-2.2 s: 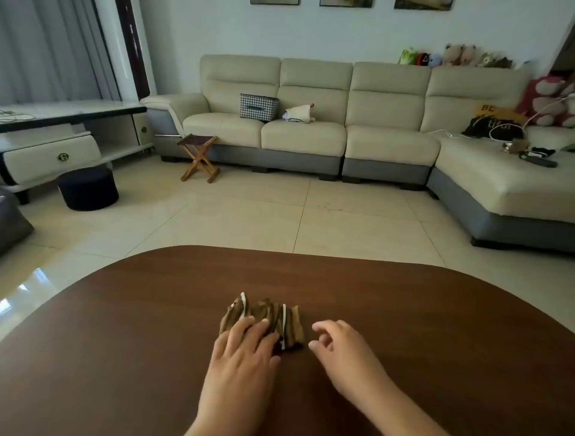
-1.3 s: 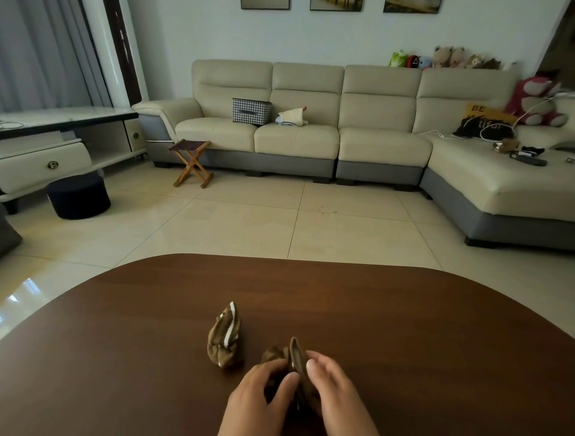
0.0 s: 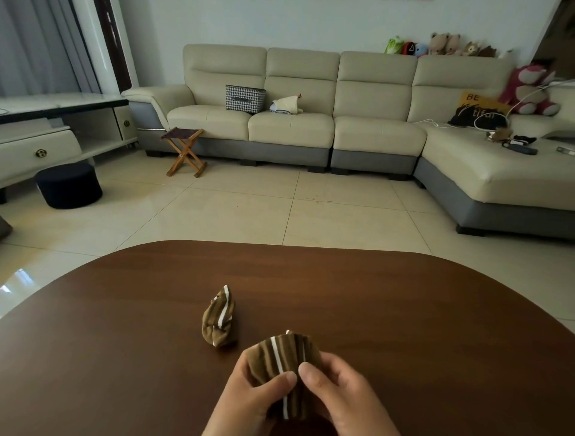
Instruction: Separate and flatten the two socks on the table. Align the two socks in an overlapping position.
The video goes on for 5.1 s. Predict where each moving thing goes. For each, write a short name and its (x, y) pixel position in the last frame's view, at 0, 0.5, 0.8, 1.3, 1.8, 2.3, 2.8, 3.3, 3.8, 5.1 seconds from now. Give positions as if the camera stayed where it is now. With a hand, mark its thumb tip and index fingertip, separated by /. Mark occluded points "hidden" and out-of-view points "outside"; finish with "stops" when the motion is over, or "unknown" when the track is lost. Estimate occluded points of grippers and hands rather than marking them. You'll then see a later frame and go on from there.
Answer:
brown striped sock: (284, 369) (309, 386) (308, 389) (310, 393) (309, 400) (311, 406) (310, 407) (305, 419) stops
brown striped sock: (218, 318) (218, 318) (218, 318) (218, 318) (218, 318) (218, 318) (218, 318) (221, 312) (220, 316) (308, 372)
left hand: (301, 393)/(287, 349) (283, 384)/(281, 362) (277, 377)/(274, 359) (257, 379)/(254, 360) (239, 378)/(225, 357) (238, 379)/(228, 361) (241, 385)/(234, 372) (233, 320)/(211, 292) (218, 330)/(220, 315) (309, 402)/(296, 357)
right hand: (292, 375)/(290, 363) (313, 375)/(314, 365) (333, 368)/(322, 369) (358, 369)/(348, 370) (378, 367)/(367, 357) (378, 370)/(377, 359) (374, 378)/(379, 378) (375, 370)/(376, 377) (381, 363)/(380, 368) (312, 381)/(308, 356)

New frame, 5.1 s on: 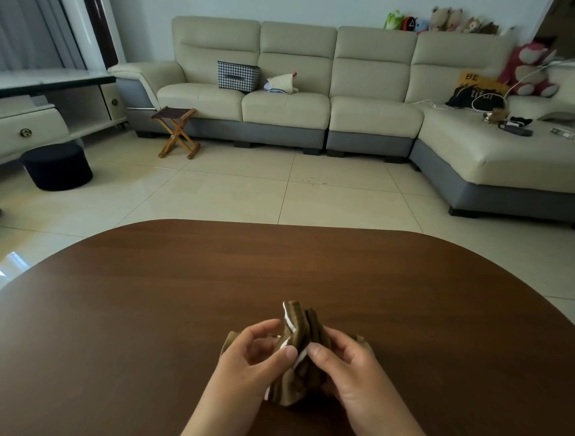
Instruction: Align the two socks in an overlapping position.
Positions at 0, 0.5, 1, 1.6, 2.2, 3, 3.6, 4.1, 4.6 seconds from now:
brown striped sock: (298, 340) (289, 338) (282, 347) (295, 360) (299, 365) stops
left hand: (298, 365)/(287, 326) (283, 353)/(275, 326) (248, 331)/(250, 330) (241, 349)/(243, 336) (243, 355)/(245, 339) (237, 341)/(236, 321) (221, 350)/(232, 336) (236, 335)/(242, 326) (241, 345)/(235, 320)
right hand: (302, 347)/(299, 326) (304, 350)/(304, 331) (316, 346)/(317, 328) (330, 347)/(335, 328) (351, 360)/(360, 337) (373, 344)/(356, 335) (361, 342)/(344, 330) (354, 344)/(340, 330) (355, 344)/(342, 329)

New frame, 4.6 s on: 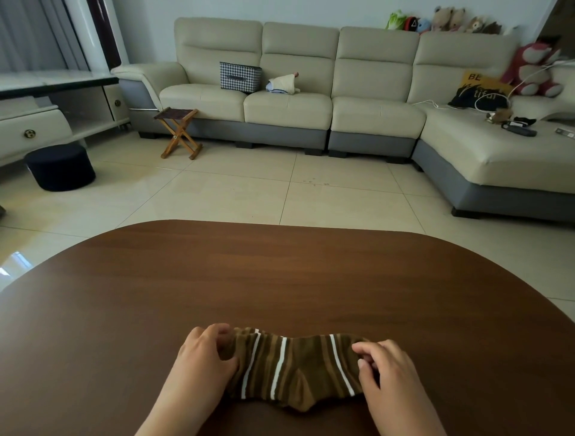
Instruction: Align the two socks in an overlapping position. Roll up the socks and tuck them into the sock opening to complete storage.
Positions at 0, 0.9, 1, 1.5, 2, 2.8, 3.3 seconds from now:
brown striped sock: hidden (303, 372) (301, 369) (304, 341) (297, 327) (306, 322) (303, 333)
brown striped sock: (299, 369) (300, 369) (299, 366) (302, 339) (295, 326) (304, 321) (302, 331)
left hand: (242, 347)/(236, 321) (283, 358)/(294, 350) (287, 358)/(300, 350) (306, 342)/(322, 333) (291, 326)/(293, 328) (293, 330)/(305, 322) (273, 325)/(294, 326)
right hand: (357, 346)/(344, 331) (329, 354)/(328, 321) (327, 353)/(324, 330) (310, 342)/(307, 333) (328, 326)/(324, 324) (333, 329)/(321, 325) (326, 334)/(304, 331)

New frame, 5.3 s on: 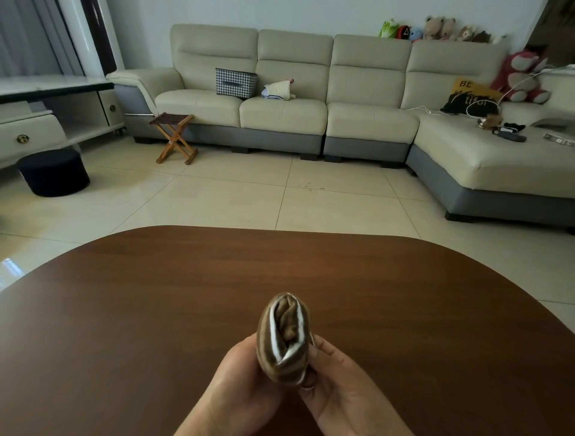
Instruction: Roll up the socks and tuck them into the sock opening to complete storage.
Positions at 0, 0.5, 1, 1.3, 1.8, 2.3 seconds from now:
brown striped sock: (286, 340) (282, 338) (292, 327) (298, 332) (292, 349) (296, 351)
brown striped sock: (286, 338) (282, 338) (292, 327) (298, 332) (292, 349) (296, 351)
right hand: (298, 377)/(279, 343) (299, 346)/(282, 327) (318, 333)/(301, 318) (317, 327)/(307, 321) (314, 338)/(302, 330) (315, 340)/(312, 323)

